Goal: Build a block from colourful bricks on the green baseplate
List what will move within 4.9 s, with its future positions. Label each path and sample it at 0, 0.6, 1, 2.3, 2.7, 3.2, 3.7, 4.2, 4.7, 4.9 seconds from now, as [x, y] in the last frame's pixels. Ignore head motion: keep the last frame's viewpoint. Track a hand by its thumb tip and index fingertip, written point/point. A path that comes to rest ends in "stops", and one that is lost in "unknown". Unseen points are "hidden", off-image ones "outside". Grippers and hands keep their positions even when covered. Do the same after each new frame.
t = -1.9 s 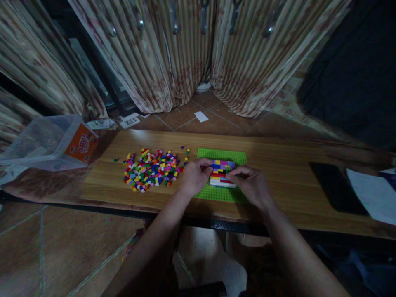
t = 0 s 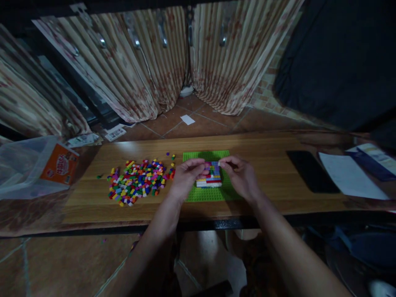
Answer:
small red brick: hidden hidden hidden hidden hidden hidden [207, 170] [201, 164] [198, 166] [199, 167]
left hand: [208, 165]/[205, 162] [202, 170]/[198, 163] [212, 176]/[198, 162] [179, 173]/[181, 170] [179, 174]/[184, 173] [179, 172]/[184, 172] [206, 173]/[211, 170] [200, 168]/[203, 165] [196, 167]/[199, 165] [196, 169]/[200, 166]
right hand: [221, 163]/[218, 166] [214, 170]/[214, 170] [214, 170]/[214, 170] [217, 164]/[217, 165] [216, 165]/[216, 166] [217, 164]/[216, 165] [209, 168]/[208, 168] [222, 168]/[219, 168] [216, 171]/[215, 171] [214, 171]/[217, 171]

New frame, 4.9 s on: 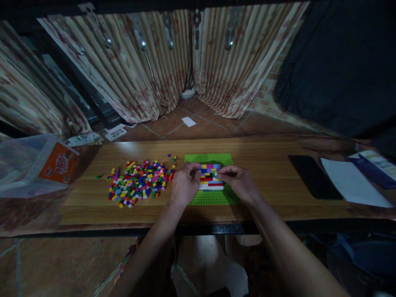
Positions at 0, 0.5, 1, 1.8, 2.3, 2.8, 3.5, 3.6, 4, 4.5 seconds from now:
small green brick: hidden hidden hidden hidden [198, 174] [213, 172] [216, 174] [216, 175] [217, 175] hidden
left hand: [198, 171]/[202, 168] [198, 173]/[203, 169] [170, 177]/[176, 174] [172, 177]/[177, 177] [199, 176]/[198, 173] [203, 173]/[203, 173] [198, 173]/[198, 175] [197, 174]/[198, 176] [202, 177]/[201, 176] [182, 172]/[184, 171]
right hand: [216, 174]/[219, 174] [215, 174]/[219, 176] [224, 168]/[226, 169] [220, 169]/[221, 171] [207, 177]/[206, 172] [217, 172]/[215, 170] [216, 177]/[217, 176] [216, 177]/[218, 175] [214, 179]/[222, 175] [219, 174]/[223, 176]

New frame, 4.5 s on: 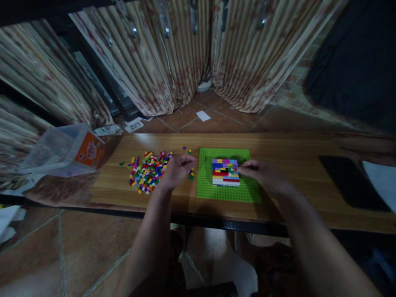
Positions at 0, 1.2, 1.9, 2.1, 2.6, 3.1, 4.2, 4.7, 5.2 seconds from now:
small yellow brick: hidden hidden [221, 164] [225, 161] [248, 162] [235, 170] [233, 169] hidden hidden
small purple brick: hidden hidden [217, 166] [219, 162] [205, 157] [210, 160] [215, 162] [224, 160] [227, 161]
left hand: [197, 164]/[199, 164] [195, 166]/[199, 162] [219, 169]/[220, 157] [221, 166]/[222, 156] [205, 161]/[210, 155] [208, 164]/[213, 157] [213, 166]/[217, 161] [220, 168]/[224, 159] [225, 172]/[231, 158]
right hand: [236, 169]/[239, 172] [243, 159]/[243, 162] [223, 167]/[218, 166] [226, 166]/[221, 164] [250, 165]/[245, 162] [236, 172]/[234, 170] [232, 172]/[234, 170] [232, 164]/[230, 163] [227, 168]/[227, 168]

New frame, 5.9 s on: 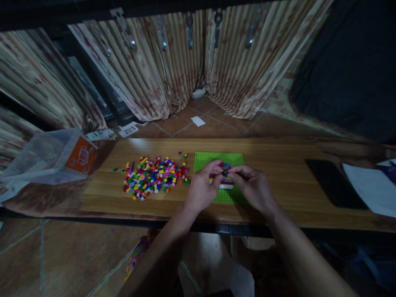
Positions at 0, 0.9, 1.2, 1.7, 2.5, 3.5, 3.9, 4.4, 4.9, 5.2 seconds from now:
small yellow brick: [186, 155] [186, 155] [186, 155] [186, 155] [186, 155] [186, 155] [186, 155] [186, 155] [186, 155] [197, 160]
left hand: [221, 176]/[223, 162] [207, 174]/[211, 168] [203, 173]/[208, 168] [183, 163]/[185, 160] [222, 173]/[222, 159] [207, 170]/[208, 162] [211, 171]/[210, 166] [211, 172]/[211, 167] [185, 157]/[185, 153] [185, 157]/[188, 156]
right hand: [229, 174]/[228, 175] [225, 177]/[228, 176] [225, 177]/[228, 178] [238, 167]/[239, 168] [225, 172]/[222, 170] [227, 177]/[230, 177] [227, 177]/[229, 178] [227, 178]/[229, 179] [236, 171]/[237, 177] [237, 170]/[237, 177]

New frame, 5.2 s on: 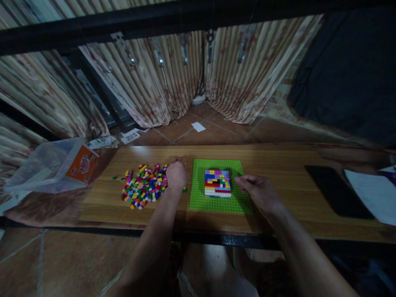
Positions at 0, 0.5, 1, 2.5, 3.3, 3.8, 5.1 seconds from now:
small yellow brick: [195, 168] [219, 178] [222, 178] [229, 180] [229, 182] [227, 180] hidden
left hand: [184, 165]/[187, 163] [217, 182]/[221, 173] [222, 183]/[222, 171] [204, 177]/[208, 170] [203, 177]/[208, 170] [202, 178]/[207, 171] [203, 180]/[210, 174]
right hand: [235, 178]/[236, 186] [228, 180]/[224, 174] [227, 182]/[221, 182] [232, 181]/[230, 183] [230, 186]/[226, 185] [229, 182]/[227, 181] [226, 178]/[229, 179]

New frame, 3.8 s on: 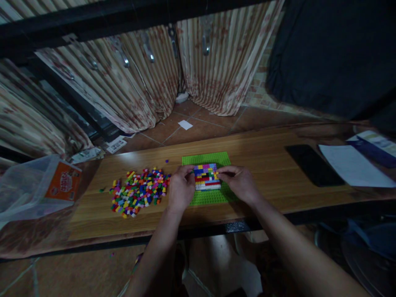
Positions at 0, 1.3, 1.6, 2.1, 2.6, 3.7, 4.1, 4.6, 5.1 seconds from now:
small pink brick: hidden hidden hidden hidden hidden [173, 177] [173, 177] [177, 176] [201, 176]
left hand: [192, 175]/[195, 167] [193, 177]/[198, 170] [199, 176]/[201, 167] [209, 178]/[209, 163] [211, 179]/[212, 164] [169, 181]/[175, 179] [170, 180]/[176, 179] [173, 178]/[178, 178] [199, 180]/[203, 178]
right hand: [217, 174]/[216, 173] [214, 171]/[217, 172] [216, 168]/[216, 168] [210, 175]/[207, 173] [215, 179]/[207, 178] [218, 175]/[218, 175] [215, 174]/[218, 175] [217, 169]/[219, 172] [205, 179]/[198, 175]

